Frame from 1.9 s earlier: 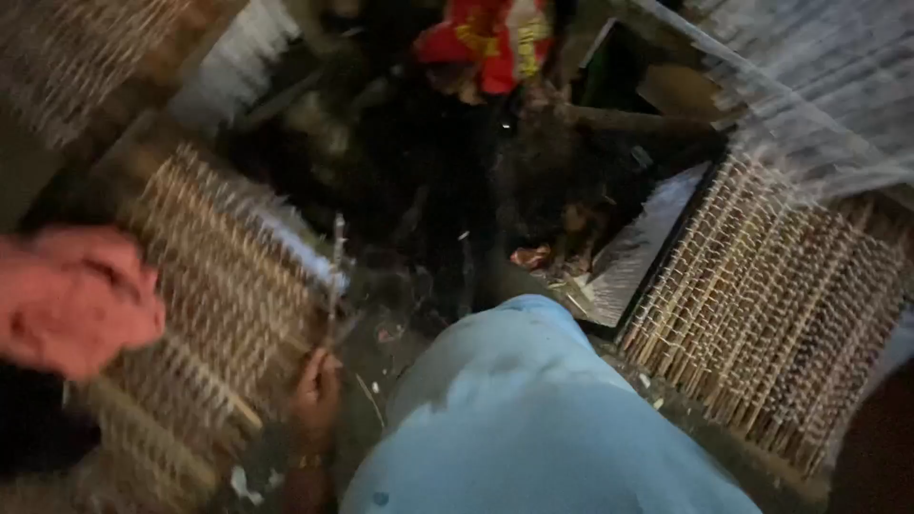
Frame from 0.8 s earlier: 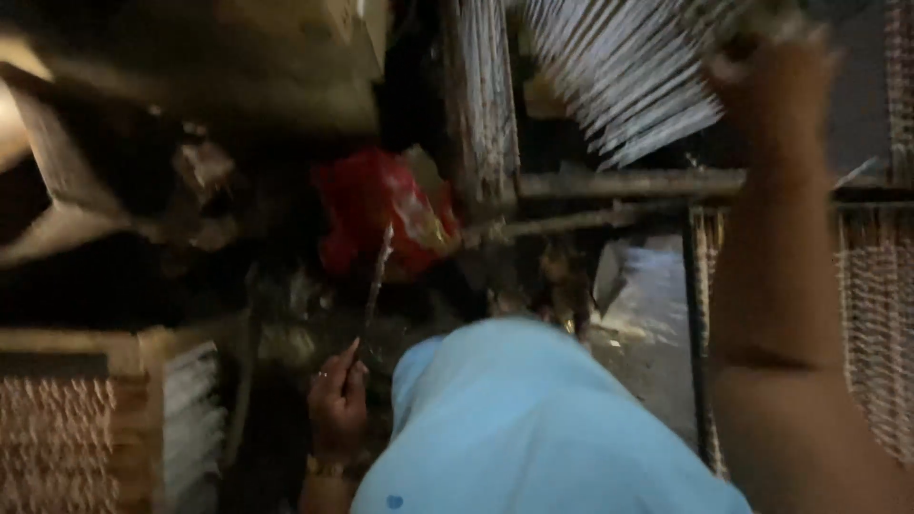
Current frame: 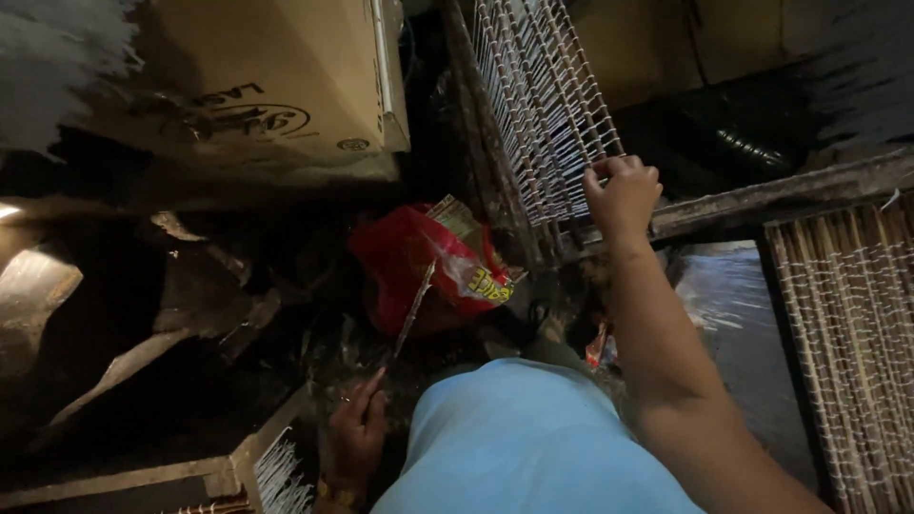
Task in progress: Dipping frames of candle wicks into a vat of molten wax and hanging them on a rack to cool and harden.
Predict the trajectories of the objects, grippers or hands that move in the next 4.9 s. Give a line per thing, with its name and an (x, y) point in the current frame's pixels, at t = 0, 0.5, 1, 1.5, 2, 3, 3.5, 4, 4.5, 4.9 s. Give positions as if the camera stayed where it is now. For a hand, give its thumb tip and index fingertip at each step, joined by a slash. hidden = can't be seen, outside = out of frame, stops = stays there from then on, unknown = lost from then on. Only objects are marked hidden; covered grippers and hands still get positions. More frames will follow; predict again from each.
thin wax-coated wooden stick: (408, 323) (400, 314) (407, 304) (468, 232) (621, 186) (619, 183) (708, 225) (718, 315) (869, 377) outside
bunch of wooden rods with white wicks: (568, 89) (560, 107) (558, 108) (521, 113) stops
left hand: (380, 396)/(382, 370) (371, 384)/(374, 361) (382, 374)/(384, 351) (461, 298)/(459, 284) (609, 238)/(602, 219) (615, 233)/(602, 248) (674, 255)/(676, 237) (672, 349)/(674, 336) (843, 431)/(844, 409) outside
right hand: (589, 171)/(594, 173) (576, 178)/(580, 175) (578, 179)/(583, 177) (886, 194)/(873, 186) (912, 183)/outside outside (817, 308)/(812, 295) (852, 473)/(845, 453) outside outside

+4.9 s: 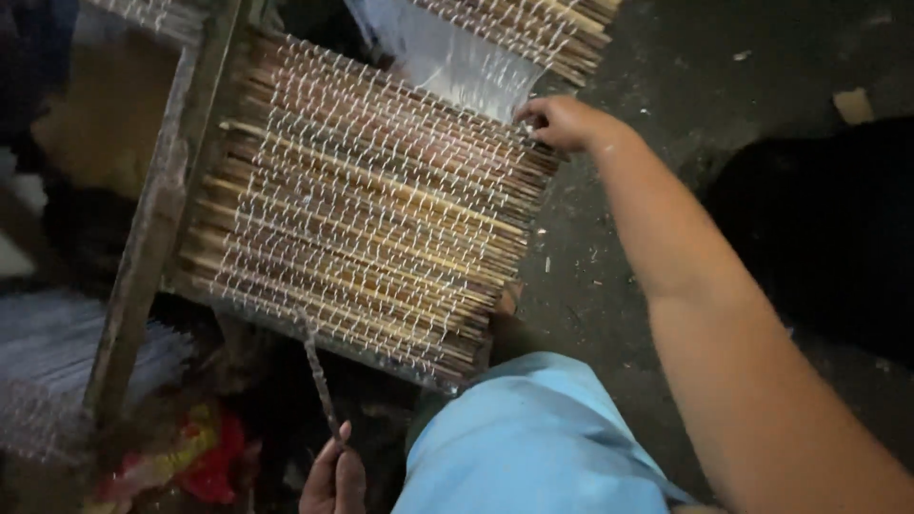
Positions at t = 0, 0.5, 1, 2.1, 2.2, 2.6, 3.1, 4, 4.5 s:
thin wax-coated wooden stick: (323, 385) (347, 375) (346, 382) (314, 442) (296, 441) (332, 350) (677, 317) outside outside
bunch of wooden rods with white wicks: (407, 89) (400, 83) (398, 87) (395, 83) (398, 74) (563, 120) outside outside outside
left hand: (347, 457)/(348, 428) (378, 448)/(370, 420) (381, 456)/(374, 427) (344, 513)/(340, 480) outside/(320, 482) (315, 435)/(320, 403) (643, 376)/(661, 325) outside outside
right hand: (532, 136)/(515, 121) (510, 134)/(492, 133) (478, 140)/(482, 128) (488, 126)/(494, 117) (502, 126)/(512, 111) (748, 183)/(757, 161) outside outside outside

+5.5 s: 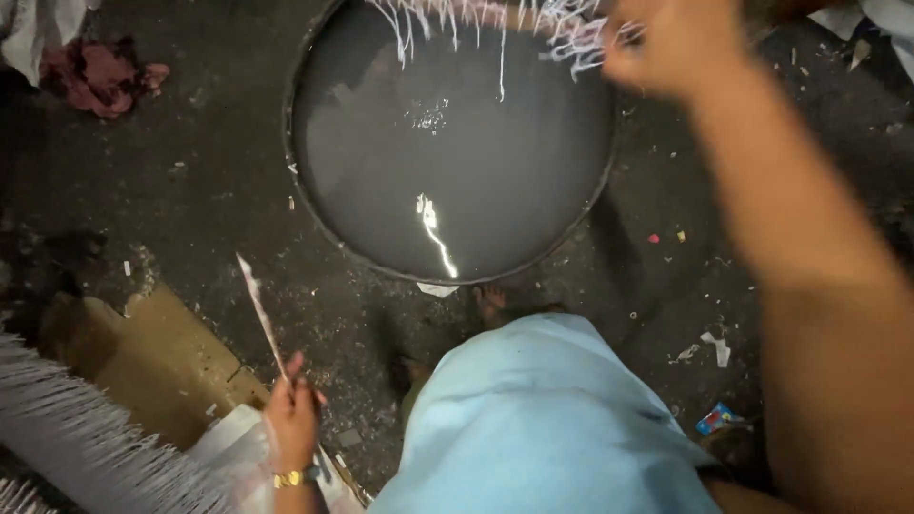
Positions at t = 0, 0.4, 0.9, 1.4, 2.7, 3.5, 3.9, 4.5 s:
thin wax-coated wooden stick: (269, 331) (356, 384) (334, 419) (343, 400) (393, 213) (393, 218) (413, 225) (430, 238)
bunch of wooden rods with white wicks: (430, 198) (433, 189) (430, 205) (431, 175) (438, 108) (433, 107) (430, 109) (433, 115)
left hand: (305, 378)/(305, 357) (368, 421)/(381, 439) (353, 451)/(362, 444) (358, 426)/(375, 446) (384, 263)/(373, 230) (383, 261)/(375, 236) (405, 256)/(398, 233) (422, 266)/(415, 241)

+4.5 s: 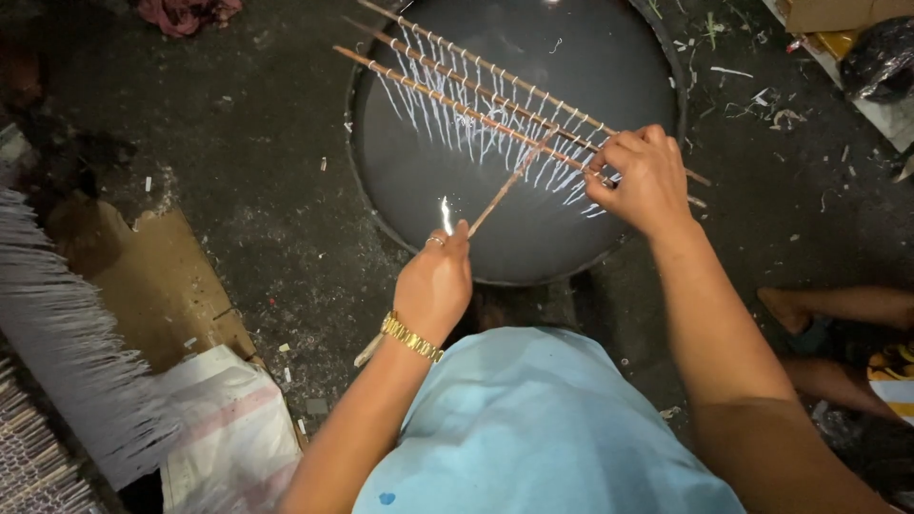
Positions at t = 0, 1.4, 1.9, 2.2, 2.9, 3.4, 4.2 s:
thin wax-coated wooden stick: (476, 226) (360, 164) (318, 252) (315, 291) (335, 276) stops
left hand: (461, 250)/(460, 225) (353, 213)/(349, 195) (322, 296)/(321, 284) (321, 333)/(322, 321) (337, 320)/(338, 305) stops
right hand: (587, 175)/(602, 174) (584, 191)/(596, 185) (584, 198)/(592, 191) (582, 199)/(591, 193) stops

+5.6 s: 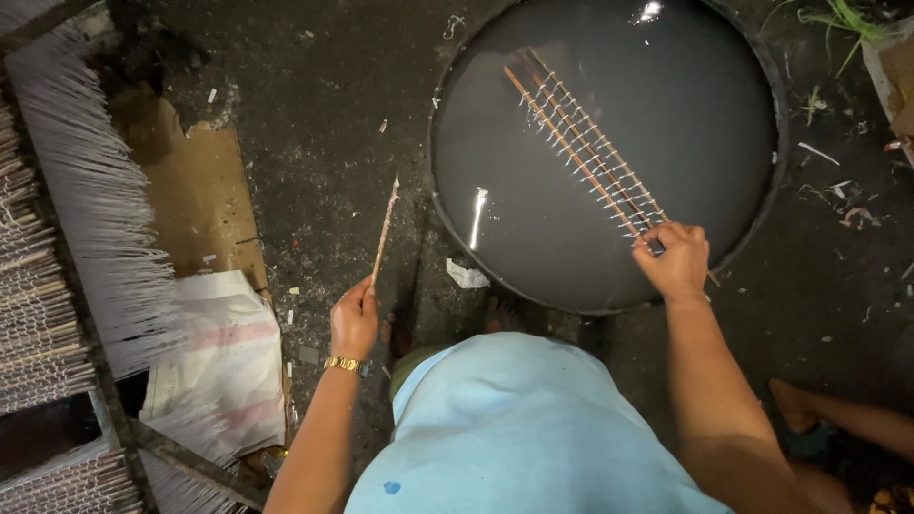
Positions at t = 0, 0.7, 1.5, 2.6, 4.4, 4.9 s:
thin wax-coated wooden stick: (380, 253) (382, 239) (547, 240) (530, 281) (533, 278) (544, 222)
bunch of wooden rods with white wicks: (594, 154) (595, 145) (722, 44) outside hidden (700, 12)
left hand: (370, 293)/(375, 279) (369, 287)/(375, 271) (499, 267)/(518, 242) (501, 290)/(511, 285) (505, 293)/(509, 298) (495, 273)/(503, 234)
right hand: (635, 244)/(647, 242) (634, 231)/(646, 230) (827, 190)/(848, 179) outside unknown

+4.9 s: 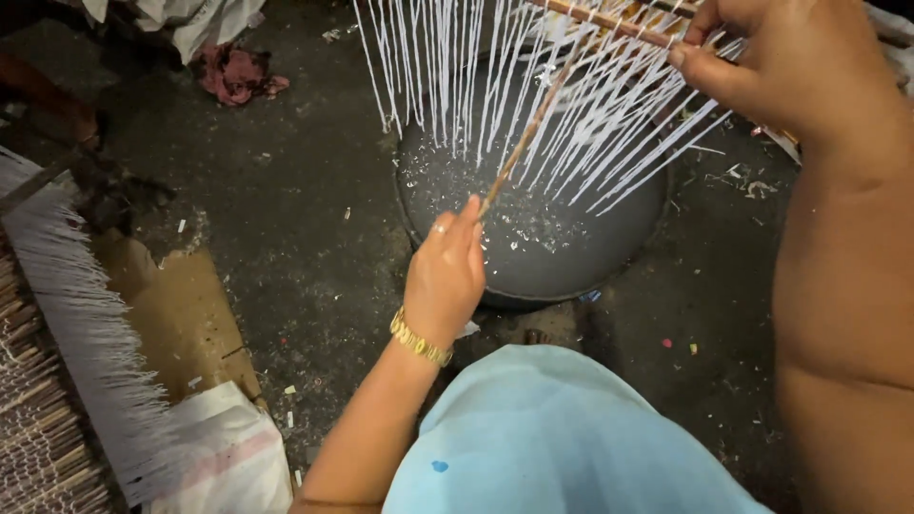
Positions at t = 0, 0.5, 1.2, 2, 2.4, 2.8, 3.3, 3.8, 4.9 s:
thin wax-coated wooden stick: (500, 181) (484, 238) (687, 135) (752, 174) (550, 236) (528, 255) (495, 290) (444, 210) (436, 230)
bunch of wooden rods with white wicks: (550, 26) (558, 32) (524, 33) (521, 52) (515, 42) (545, 52) (561, 39) (552, 17) (555, 58)
left hand: (476, 232)/(473, 198) (465, 270)/(470, 246) (614, 188)/(651, 140) (656, 187)/(689, 150) (502, 275)/(517, 239) (512, 279)/(514, 250) (489, 300)/(496, 297) (423, 271)/(419, 239) (416, 269)/(415, 235)
right hand: (687, 57)/(706, 50) (695, 37)/(720, 30) (659, 120)/(673, 105) (684, 151)/(677, 127) (669, 138)/(684, 121) (683, 131)/(696, 121) (713, 98)/(734, 94) (721, 106)/(737, 103) (703, 156)/(726, 139)

